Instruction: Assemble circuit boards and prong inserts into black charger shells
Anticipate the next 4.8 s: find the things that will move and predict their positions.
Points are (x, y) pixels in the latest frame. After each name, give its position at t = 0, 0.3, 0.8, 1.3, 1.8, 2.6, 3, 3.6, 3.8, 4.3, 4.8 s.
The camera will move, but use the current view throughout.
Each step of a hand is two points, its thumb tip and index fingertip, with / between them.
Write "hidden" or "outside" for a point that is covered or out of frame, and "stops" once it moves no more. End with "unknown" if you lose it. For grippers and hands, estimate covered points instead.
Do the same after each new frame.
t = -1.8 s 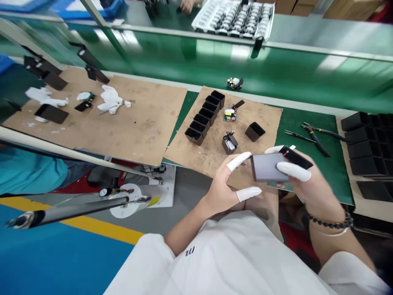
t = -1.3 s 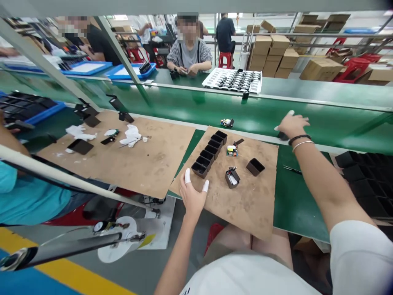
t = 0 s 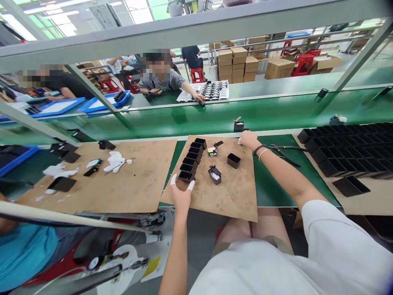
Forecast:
black charger shell: (185, 177) (189, 186) (228, 194) (237, 201) (242, 207) (239, 206) (238, 207) (241, 211) stops
circuit board with white pad and prong cap: (242, 140) (245, 140) (251, 182) (257, 204) (257, 209) (250, 205) (249, 209) (253, 212) stops
left hand: (192, 180)/(176, 173) (197, 187)/(184, 180) (234, 202)/(223, 181) (241, 215)/(241, 180) (246, 222)/(247, 185) (248, 223)/(246, 185) (247, 222)/(245, 187) (250, 228)/(248, 191) (250, 232)/(248, 193) stops
right hand: (236, 140)/(240, 138) (241, 136)/(241, 140) (257, 188)/(255, 176) (254, 215)/(255, 194) (258, 219)/(267, 199) (256, 217)/(260, 201) (256, 217)/(257, 202) (259, 227)/(262, 212) (260, 226)/(261, 217) (258, 227)/(261, 217) (256, 223)/(257, 215)

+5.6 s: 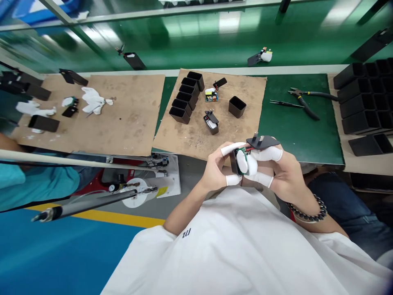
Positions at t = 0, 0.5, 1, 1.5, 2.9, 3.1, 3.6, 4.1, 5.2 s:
black charger shell: (235, 162) (235, 162) (236, 164) (236, 168) (253, 139) (255, 138) (254, 139) (251, 141) (248, 138)
circuit board with white pad and prong cap: (245, 161) (247, 165) (248, 168) (250, 171) (255, 137) (257, 136) (256, 136) (254, 139) hidden
circuit board with yellow transformer and prong cap: (262, 57) (262, 57) (262, 57) (262, 57) (199, 55) (201, 46) (224, 104) (218, 115) (218, 115)
left hand: (242, 178)/(246, 146) (245, 179)/(247, 145) (242, 180)/(250, 145) (246, 183)/(252, 146) (201, 67)/(194, 61) (204, 50)/(197, 54) (215, 101)/(215, 88) (255, 150)/(250, 133) (231, 153)/(230, 143)

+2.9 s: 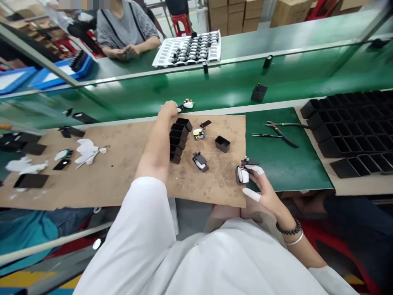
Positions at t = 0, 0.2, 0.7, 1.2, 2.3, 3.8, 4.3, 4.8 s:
black charger shell: (241, 175) (243, 176) (242, 177) (241, 177) (236, 176) (232, 182) (238, 178) (229, 187)
circuit board with yellow transformer and prong cap: (186, 104) (186, 99) (210, 144) (206, 154) stops
left hand: (189, 112)/(182, 108) (190, 101)/(184, 104) (201, 144)/(200, 132) (246, 184)/(239, 168) (223, 190)/(221, 179) (230, 190)/(225, 169) (213, 193)/(213, 183) (238, 196)/(223, 176)
right hand: (242, 188)/(246, 168) (251, 183)/(259, 162) (249, 174)/(251, 167) (249, 175)/(244, 173) (236, 184)/(232, 176) (231, 188)/(224, 183) (237, 184)/(232, 178) (234, 182)/(230, 183)

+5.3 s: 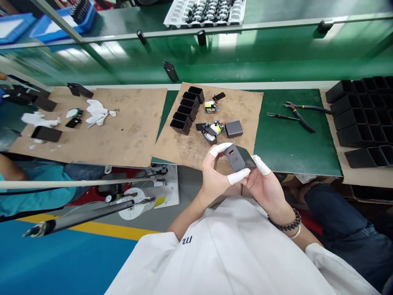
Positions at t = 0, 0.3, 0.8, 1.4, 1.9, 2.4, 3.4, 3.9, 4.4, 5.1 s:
black charger shell: (239, 159) (241, 159) (241, 156) (249, 150) (240, 156) (239, 159) (226, 164) (212, 155) (203, 160) (205, 165)
circuit board with white pad and prong cap: hidden hidden hidden hidden hidden hidden (223, 163) (213, 155) (205, 160) (211, 164)
black and yellow pliers: (298, 112) (298, 112) (298, 112) (298, 112) (298, 112) (298, 112) (298, 112) (300, 99) (227, 173) (229, 175)
left hand: (248, 168)/(231, 146) (245, 172)/(235, 146) (240, 160)/(245, 149) (217, 157)/(216, 145) (247, 167)/(234, 144) (247, 170)/(238, 147) (242, 176)/(234, 159) (222, 158)/(210, 146) (210, 155)/(195, 144) (204, 167)/(207, 153)
right hand: (253, 155)/(244, 157) (252, 160)/(254, 154) (243, 166)/(239, 156) (242, 153)/(239, 147) (250, 149)/(240, 148) (252, 156)/(257, 141) (294, 124)/(301, 110) (295, 96)/(296, 100) (242, 191)/(226, 165) (238, 190)/(231, 180)

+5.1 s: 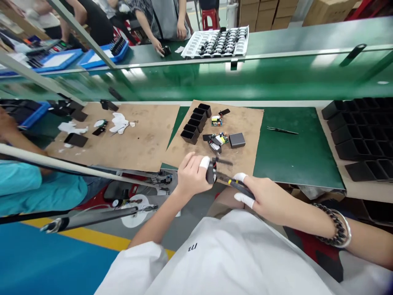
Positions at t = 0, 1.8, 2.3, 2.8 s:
black charger shell: (211, 171) hidden hidden (213, 193)
circuit board with white pad and prong cap: (216, 170) (203, 227) (214, 202) (222, 183)
black and yellow pliers: (232, 182) (233, 222) (240, 229) (247, 188)
left hand: (209, 173)/(213, 160) (191, 277)/(201, 241) unknown
right hand: (241, 196)/(234, 187) (252, 218)/(255, 227) (265, 237)/(266, 243) (265, 185)/(252, 183)

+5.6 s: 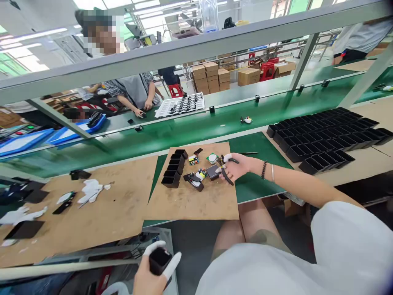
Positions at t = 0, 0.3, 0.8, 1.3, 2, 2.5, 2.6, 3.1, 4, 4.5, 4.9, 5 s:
black charger shell: (160, 260) (191, 221) (212, 201) (214, 202) (214, 206) (216, 213) (217, 214) (220, 214) (222, 225) (222, 226) (218, 229) (218, 230)
black and yellow pliers: (224, 166) (246, 168) (239, 167) stops
circuit board with white pad and prong cap: (247, 120) (247, 120) (234, 120) (229, 117) (201, 199) (201, 227) (204, 229) (209, 232) (223, 217) (226, 217) (220, 217) (219, 218)
left hand: (179, 247)/(165, 244) (204, 218)/(193, 211) (218, 198)/(209, 192) (220, 201)/(210, 193) (228, 216)/(215, 192) (239, 225)/(221, 192) (241, 227)/(222, 192) (246, 229)/(227, 192) (239, 237)/(228, 204) (243, 245)/(227, 206) (239, 241)/(225, 208) (240, 241)/(226, 208)
right hand: (223, 164)/(224, 173) (242, 175)/(240, 173) (238, 127)/(236, 120) (227, 123)/(230, 121) (228, 215)/(226, 184) (227, 235)/(220, 201) (229, 237)/(221, 199) (232, 230)/(223, 197) (234, 232)/(224, 213) (235, 231)/(225, 215) (229, 239)/(221, 213) (229, 240)/(221, 212)

